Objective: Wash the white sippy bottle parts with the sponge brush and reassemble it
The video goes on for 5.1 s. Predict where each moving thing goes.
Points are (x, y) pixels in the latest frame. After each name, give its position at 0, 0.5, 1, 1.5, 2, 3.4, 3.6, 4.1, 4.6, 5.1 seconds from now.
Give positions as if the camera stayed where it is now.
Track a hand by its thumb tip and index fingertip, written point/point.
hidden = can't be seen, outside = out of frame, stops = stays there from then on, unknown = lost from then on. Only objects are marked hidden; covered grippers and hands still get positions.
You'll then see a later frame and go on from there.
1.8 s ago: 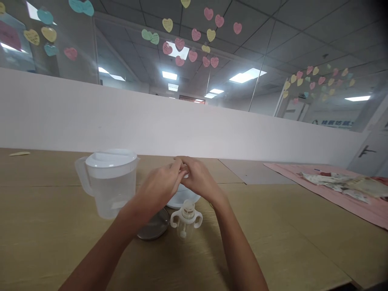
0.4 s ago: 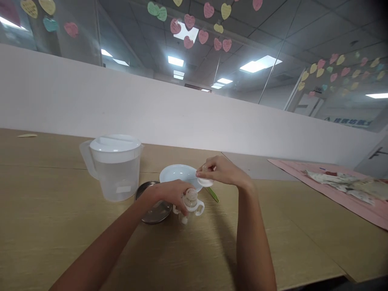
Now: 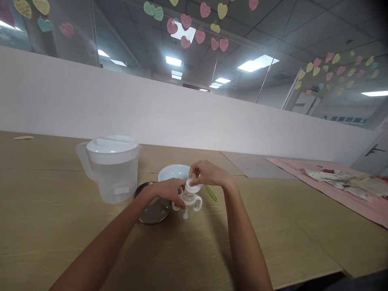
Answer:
white screw collar ring: (193, 187) (189, 196) stops
left hand: (184, 209)/(189, 195) (185, 209)/(187, 198) (185, 211)/(190, 195) (185, 209)/(187, 201) (167, 195)/(168, 184) (186, 187)/(199, 182) (186, 189)/(198, 181) (182, 195)/(196, 192) (182, 195)/(197, 190) (171, 169)/(175, 165)
right hand: (192, 185)/(191, 181) (195, 191)/(187, 192) (186, 184)/(190, 186) (191, 191)/(186, 186) (191, 183)/(199, 179) (197, 190)/(193, 177) (196, 192)/(191, 182) (196, 198)/(194, 184) stops

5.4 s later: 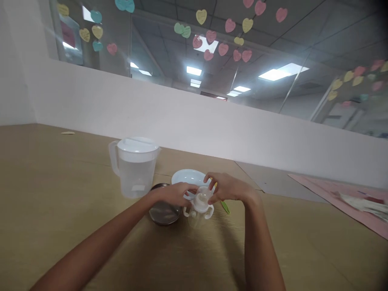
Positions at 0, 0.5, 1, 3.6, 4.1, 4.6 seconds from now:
clear dome cap: (203, 194) (200, 190) (215, 169) (190, 185) stops
left hand: (192, 208)/(206, 194) (202, 212)/(196, 190) (202, 211)/(197, 193) unknown
right hand: (209, 205)/(204, 185) (200, 200)/(197, 189) (216, 177)/(215, 167) unknown

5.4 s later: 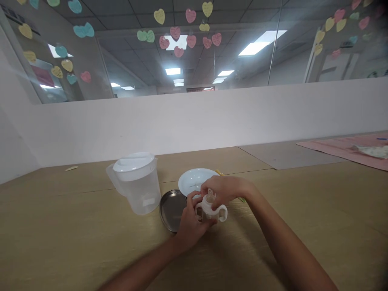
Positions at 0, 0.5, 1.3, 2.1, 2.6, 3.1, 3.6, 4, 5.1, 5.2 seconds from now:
white screw collar ring: (209, 205) (215, 198) (220, 153) (217, 155) (204, 167) (199, 166) (197, 175) (196, 179) (194, 190) (194, 190)
clear spout with weighted straw: hidden hidden (211, 198) (202, 184) hidden hidden hidden hidden (206, 188) (206, 188)
left hand: (217, 222)/(202, 192) (218, 225)/(202, 186) (216, 189)/(218, 183) (192, 184)/(205, 175) (213, 173)/(207, 157) (209, 172)/(207, 160) (202, 181)/(198, 172) (197, 191)/(194, 188) (107, 168)/(118, 172) (110, 164)/(120, 169)
right hand: (213, 210)/(205, 198) (220, 186)/(213, 194) (229, 148)/(225, 147) (224, 151)/(221, 149) (208, 161)/(206, 161) (202, 160)/(202, 170) (211, 172)/(212, 168) (213, 181)/(211, 177) (262, 150)/(261, 147) (261, 150)/(261, 147)

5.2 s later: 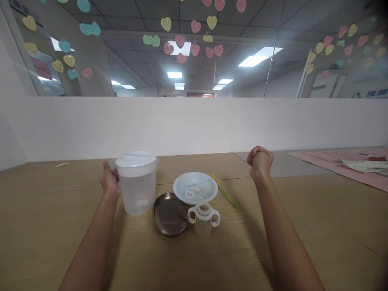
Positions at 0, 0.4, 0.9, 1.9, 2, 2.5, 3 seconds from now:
translucent lidded pitcher: (137, 183) (155, 178) (155, 178) (152, 177) (152, 177) (153, 177) (170, 184)
left hand: (106, 163)/(116, 168) (149, 153)/(149, 159) (159, 153)/(154, 157) (159, 153)/(154, 156) (159, 153)/(154, 157) (137, 147)/(140, 159) (165, 152)/(163, 161)
right hand: (255, 158)/(255, 156) (252, 157)/(255, 157) (251, 159)/(252, 158) (249, 159)/(250, 158) (249, 159)/(250, 158) (248, 160)/(247, 159) (247, 161)/(246, 158)

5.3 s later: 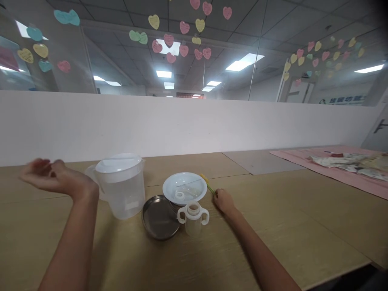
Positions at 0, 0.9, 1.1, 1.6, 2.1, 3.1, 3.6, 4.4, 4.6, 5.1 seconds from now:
yellow sponge brush with green handle: (211, 189) (215, 172) (206, 178) (197, 180) (195, 185) (200, 182) (200, 182) (196, 187) (198, 185) (201, 182)
clear dome cap: (183, 188) (183, 188) (183, 188) (183, 188) (183, 188) (183, 188) (185, 188) (183, 180) (184, 179) (193, 176)
clear spout with weighted straw: (190, 192) (190, 189) (189, 176) (178, 165) (181, 165) (157, 216) stops
left hand: (64, 162)/(56, 164) (187, 187)/(187, 191) (186, 177)/(188, 180) (180, 163)/(184, 161) (182, 161)/(185, 160) (170, 193)/(167, 193) (190, 189)/(191, 190) (182, 183)/(190, 161) (188, 184)/(191, 160) (194, 174)/(195, 169)
right hand: (217, 195)/(215, 196) (221, 181)/(218, 185) (214, 183)/(212, 191) (208, 188)/(204, 188) (207, 191)/(207, 194) (211, 187)/(213, 193) (210, 188)/(212, 194) (208, 190)/(209, 194) (210, 190)/(211, 194) (206, 188)/(208, 191)

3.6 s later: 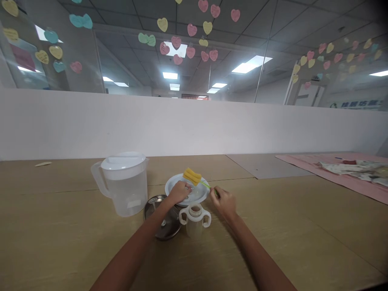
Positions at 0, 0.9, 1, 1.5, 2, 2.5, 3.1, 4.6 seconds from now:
yellow sponge brush with green handle: (202, 183) (198, 187) (200, 186) (204, 183) (206, 186) (206, 194) (208, 191) (208, 181)
clear dome cap: (187, 188) (184, 180) (186, 178) (195, 176) (192, 178) (194, 185) (193, 186) (163, 205)
left hand: (192, 190)/(193, 191) (185, 184)/(193, 161) (190, 185)/(195, 160) (197, 174)/(198, 170) (197, 185)/(200, 175) (195, 195)/(205, 179) (192, 197)/(203, 181) (168, 206)/(168, 197)
right hand: (213, 189)/(215, 196) (210, 192)/(212, 196) (212, 192)/(213, 196) (209, 189)/(211, 193) (209, 191)/(211, 195) (207, 195)/(210, 202) (205, 193)/(210, 204) (214, 191)/(213, 192)

